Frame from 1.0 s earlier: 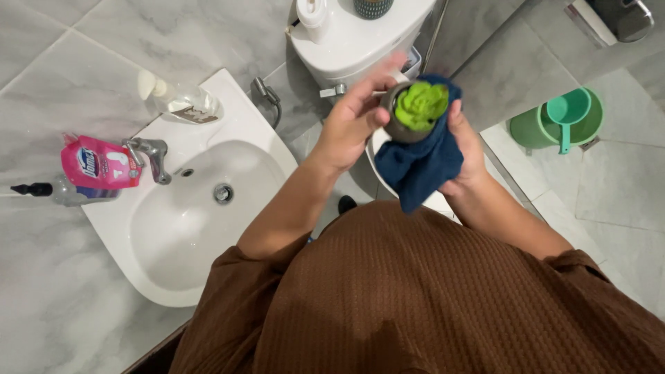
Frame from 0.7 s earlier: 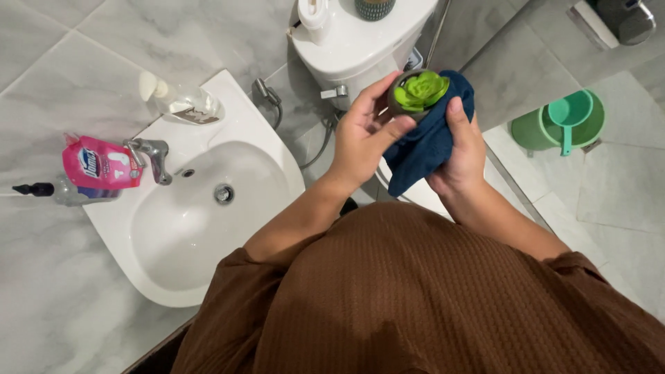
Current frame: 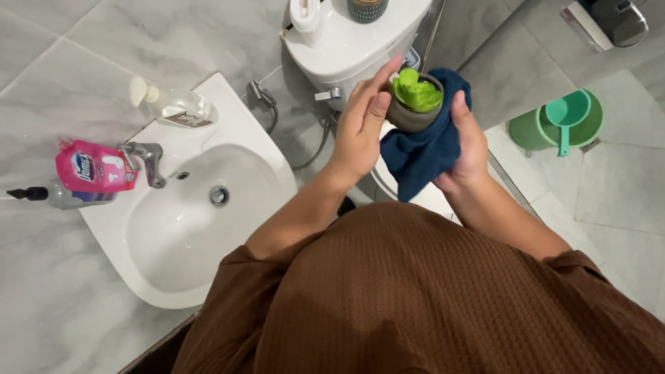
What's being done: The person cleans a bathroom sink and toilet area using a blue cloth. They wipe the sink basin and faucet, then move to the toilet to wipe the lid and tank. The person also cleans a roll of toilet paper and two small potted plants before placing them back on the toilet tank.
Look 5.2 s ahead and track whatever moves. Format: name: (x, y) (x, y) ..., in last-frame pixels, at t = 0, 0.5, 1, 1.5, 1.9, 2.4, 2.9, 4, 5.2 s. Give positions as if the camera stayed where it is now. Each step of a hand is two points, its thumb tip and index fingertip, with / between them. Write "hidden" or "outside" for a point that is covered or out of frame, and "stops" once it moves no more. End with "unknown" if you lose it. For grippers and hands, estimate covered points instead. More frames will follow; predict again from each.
small green succulent in gray pot: (416, 100) (464, 89) (477, 71) (454, 52) (414, 27) (385, 10) (384, 8) hidden hidden
dark blue cloth: (424, 149) (464, 150) (484, 124) (464, 91) (424, 56) (404, 36) (403, 35) (504, 158) (492, 245)
left hand: (386, 97)/(400, 66) (472, 132)/(455, 54) (495, 104)/(478, 33) (461, 80)/(445, 26) (412, 82)/(401, 43) (369, 110)/(381, 90) (373, 106)/(381, 93) (469, 174)/(463, 148) (472, 234)/(463, 228)
right hand: (461, 98)/(429, 86) (519, 75)/(463, 76) (513, 68)/(494, 72) (475, 49)/(483, 51) (432, 20)/(443, 22) (406, 6)/(410, 2) (411, 3)/(416, 2) (538, 140)/(524, 142) (504, 254)/(522, 221)

